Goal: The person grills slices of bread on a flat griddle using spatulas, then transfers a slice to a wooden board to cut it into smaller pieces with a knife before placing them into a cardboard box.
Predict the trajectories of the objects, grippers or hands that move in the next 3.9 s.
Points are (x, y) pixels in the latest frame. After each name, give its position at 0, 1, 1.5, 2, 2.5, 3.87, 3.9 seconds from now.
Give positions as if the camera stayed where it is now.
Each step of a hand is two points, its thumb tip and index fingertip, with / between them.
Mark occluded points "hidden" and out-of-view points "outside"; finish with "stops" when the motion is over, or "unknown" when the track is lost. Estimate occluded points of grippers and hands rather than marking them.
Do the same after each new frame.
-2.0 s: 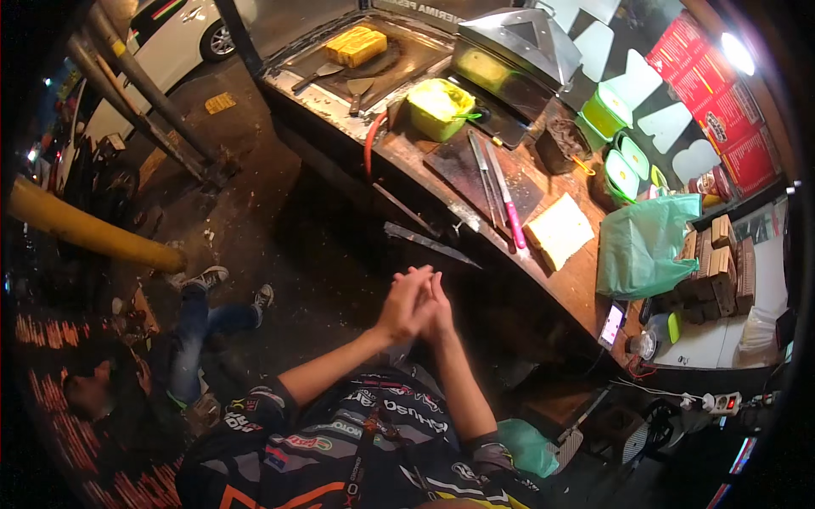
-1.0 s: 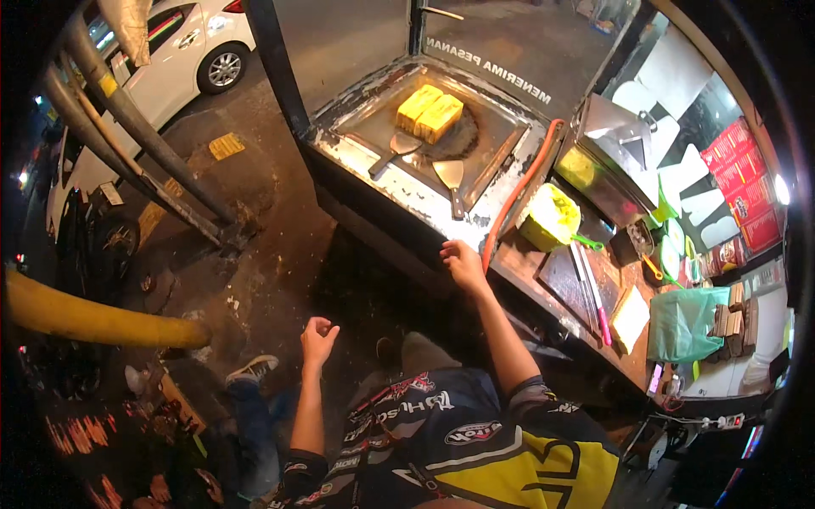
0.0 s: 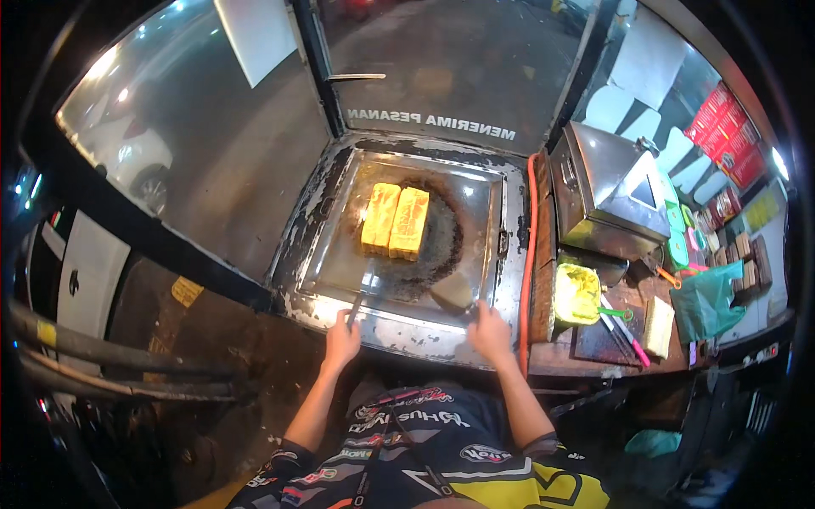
toasted ridged bread loaf: (379, 218) (408, 260) (398, 261) (375, 241) (372, 234) stops
toasted ridged bread loaf: (409, 223) (445, 262) (438, 229) (438, 229) (416, 234) (411, 252) (411, 252)
black-handled metal spatula: (362, 293) (359, 280) (363, 257) (326, 240) (385, 235) (336, 267) (331, 269)
wooden-handled metal scraper: (460, 299) (459, 323) (436, 315) (403, 271) (450, 294) (441, 279) (444, 282)
left hand: (356, 323)/(349, 311) (348, 309)/(350, 309) (347, 277)/(343, 277) (308, 255)/(306, 248) (369, 254)/(369, 242) (324, 295)/(323, 288) (320, 300)/(319, 293)
right hand: (474, 321)/(482, 305) (467, 353)/(468, 350) (452, 343)/(455, 328) (417, 300)/(422, 282) (453, 305)/(458, 298) (450, 306)/(450, 304) (456, 313)/(455, 310)

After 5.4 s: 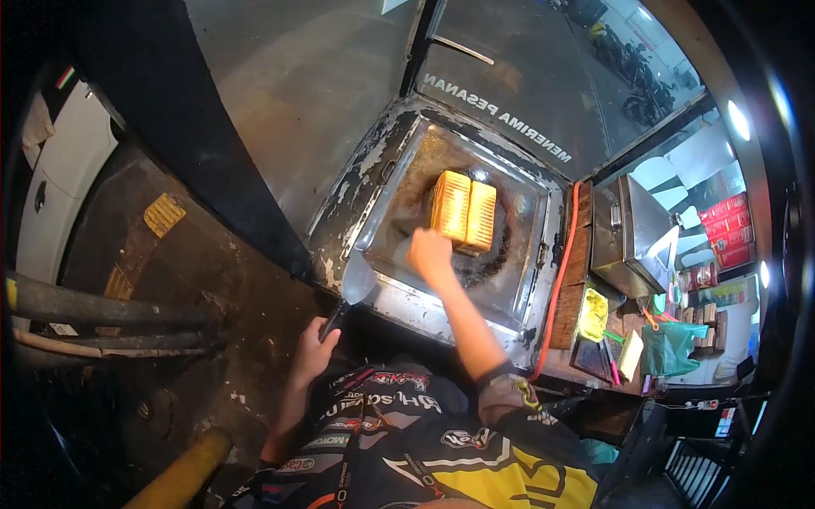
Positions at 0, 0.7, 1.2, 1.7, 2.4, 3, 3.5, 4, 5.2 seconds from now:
black-handled metal spatula: (349, 295) (357, 270) (381, 259) (391, 260) (403, 252) (402, 250) (397, 255) (391, 258) (380, 270)
wooden-handled metal scraper: (410, 229) (489, 300) (486, 295) (495, 290) (502, 293) (498, 296) (498, 293) (499, 293) (488, 297)
left hand: (337, 332)/(332, 330) (343, 305)/(338, 304) (368, 290)/(361, 288) (379, 287)/(373, 287) (391, 279)/(385, 278) (390, 277)/(384, 278) (388, 283)/(381, 281) (384, 285)/(377, 284) (369, 293)/(367, 306)
right hand: (416, 243)/(419, 242) (498, 317)/(501, 307) (491, 315)/(498, 306) (498, 319)/(506, 306) (505, 321)/(513, 308) (504, 321)/(513, 307) (502, 323)/(511, 309) (504, 323)/(513, 310) (491, 327)/(498, 316)

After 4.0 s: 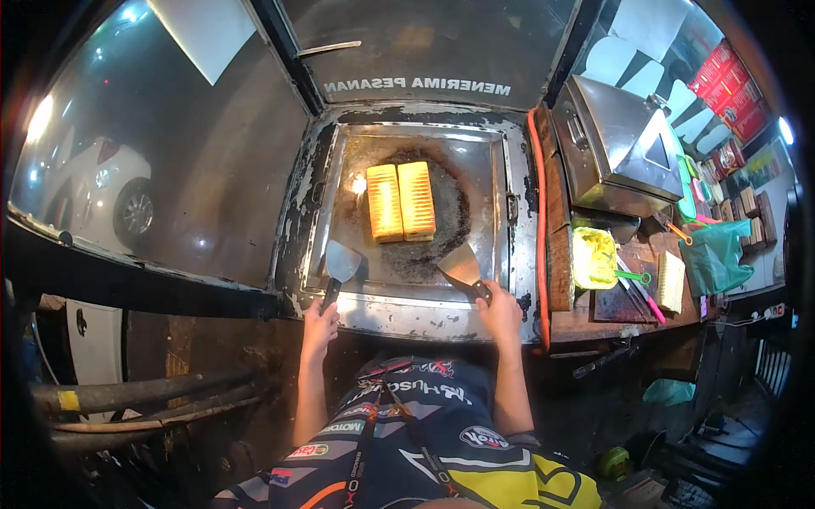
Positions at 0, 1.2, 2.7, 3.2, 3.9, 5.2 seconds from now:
toasted ridged bread loaf: (385, 202) (385, 202) (411, 229) (395, 239) (356, 218) (356, 218)
toasted ridged bread loaf: (416, 200) (416, 200) (436, 201) (427, 184) (430, 186) (426, 218)
black-handled metal spatula: (336, 276) (342, 288) (362, 254) (363, 235) (361, 185) (373, 213)
wooden-handled metal scraper: (465, 271) (460, 277) (462, 258) (429, 268) (465, 211) (458, 241)
left hand: (336, 304)/(333, 304) (339, 312)/(342, 324) (356, 279)/(357, 281) (350, 258)/(343, 256) (345, 209)/(340, 213) (360, 231)/(356, 227)
right hand: (481, 302)/(487, 284) (472, 309)/(479, 294) (471, 288)/(470, 287) (445, 291)/(448, 274) (477, 229)/(481, 224) (473, 271)/(475, 253)

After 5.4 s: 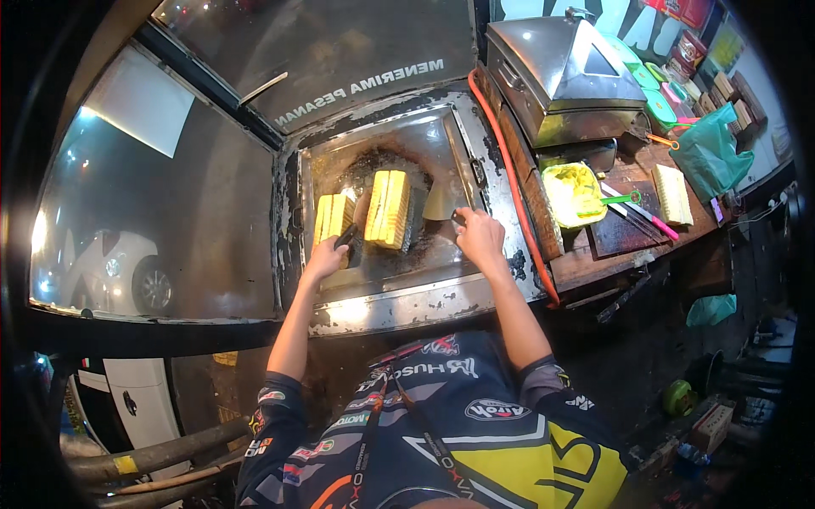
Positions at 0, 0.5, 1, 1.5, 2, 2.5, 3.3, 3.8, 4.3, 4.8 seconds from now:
toasted ridged bread loaf: (332, 224) (332, 224) (332, 224) (332, 224) (332, 224) (332, 224) (332, 224) (337, 229) (328, 228) (349, 252)
black-handled metal spatula: (354, 224) (344, 228) (374, 256) (303, 254) (298, 243) (366, 240) (328, 230) (314, 239) (303, 241) (319, 266)
wooden-handled metal scraper: (443, 206) (431, 198) (438, 193) (469, 255) (437, 238) (451, 235) (413, 258) (377, 252) (358, 233) (388, 270)
left hand: (347, 247)/(341, 247) (334, 255)/(331, 258) (366, 285)/(366, 288) (306, 287)/(309, 287) (299, 259)/(291, 257) (357, 261)/(355, 261) (323, 263)/(322, 261) (310, 262)/(304, 255) (300, 259)/(296, 253) (312, 289)/(307, 287)
right hand: (461, 230)/(461, 213) (452, 215)/(449, 201) (462, 212)/(452, 194) (492, 268)/(497, 254) (446, 244)/(446, 237) (478, 249)/(477, 233) (439, 273)/(443, 259) (398, 265)/(395, 249) (379, 255)/(376, 235) (412, 288)/(409, 270)

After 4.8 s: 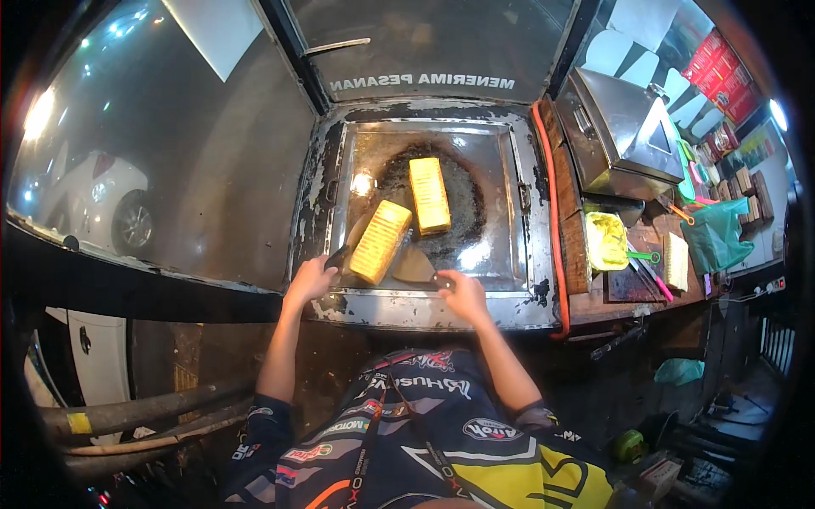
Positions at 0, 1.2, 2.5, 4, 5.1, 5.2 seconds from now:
toasted ridged bread loaf: (381, 241) (666, 279) (640, 283) stops
toasted ridged bread loaf: (429, 195) (429, 195) (413, 193) (428, 201) (456, 210) (474, 225)
black-handled metal spatula: (348, 247) (661, 249) (372, 222) (382, 204) (422, 205) (443, 215)
wooden-handled metal scraper: (420, 268) (658, 318) (441, 230) (453, 239) (493, 251) (494, 257)
left hand: (334, 269)/(328, 266) (635, 253)/(622, 244) (364, 243)/(358, 242) (370, 225)/(362, 221) (407, 222)/(401, 220) (422, 231)/(416, 230)
right hand: (441, 293)/(441, 274) (647, 341)/(661, 330) (454, 252)/(450, 252) (472, 271)/(473, 252) (510, 274)/(516, 258) (508, 275)/(513, 258)

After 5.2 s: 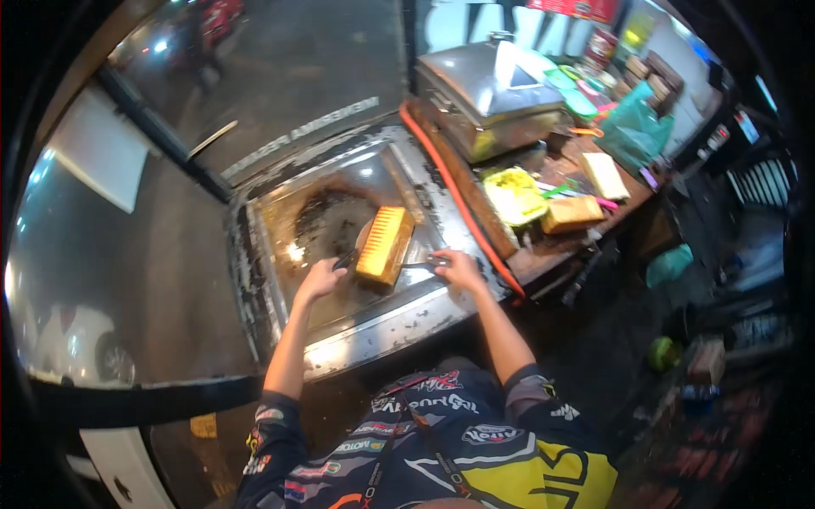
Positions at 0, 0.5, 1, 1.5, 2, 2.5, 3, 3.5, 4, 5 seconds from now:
toasted ridged bread loaf: (385, 244) (418, 256) stops
black-handled metal spatula: (355, 249) (379, 281) (366, 304) (364, 308) (374, 312) (373, 323) (365, 346) (351, 351) (345, 337) (369, 310)
wooden-handled metal scraper: (418, 263) (456, 274) stops
pale buttered bread pair: (604, 177) (604, 177) (600, 180) (600, 169) (639, 172) (339, 203) (322, 241) (333, 241) (326, 245) (361, 244)
left hand: (343, 272)/(339, 273) (373, 306)/(372, 316) (373, 345)/(366, 343) (368, 343)/(364, 340) (378, 350)/(376, 350) (379, 350)/(380, 355) (372, 373)/(372, 377) (360, 380)/(360, 385) (352, 364)/(351, 366) (384, 335)/(374, 335)
right hand: (437, 272)/(436, 256) (580, 241)/(576, 234) (610, 190)/(609, 193) (618, 169)/(618, 177) (669, 145)/(654, 138) (359, 215)/(358, 199) (310, 248)/(323, 225) (343, 255)/(329, 252) (336, 263)/(322, 256) (596, 323)/(593, 314)

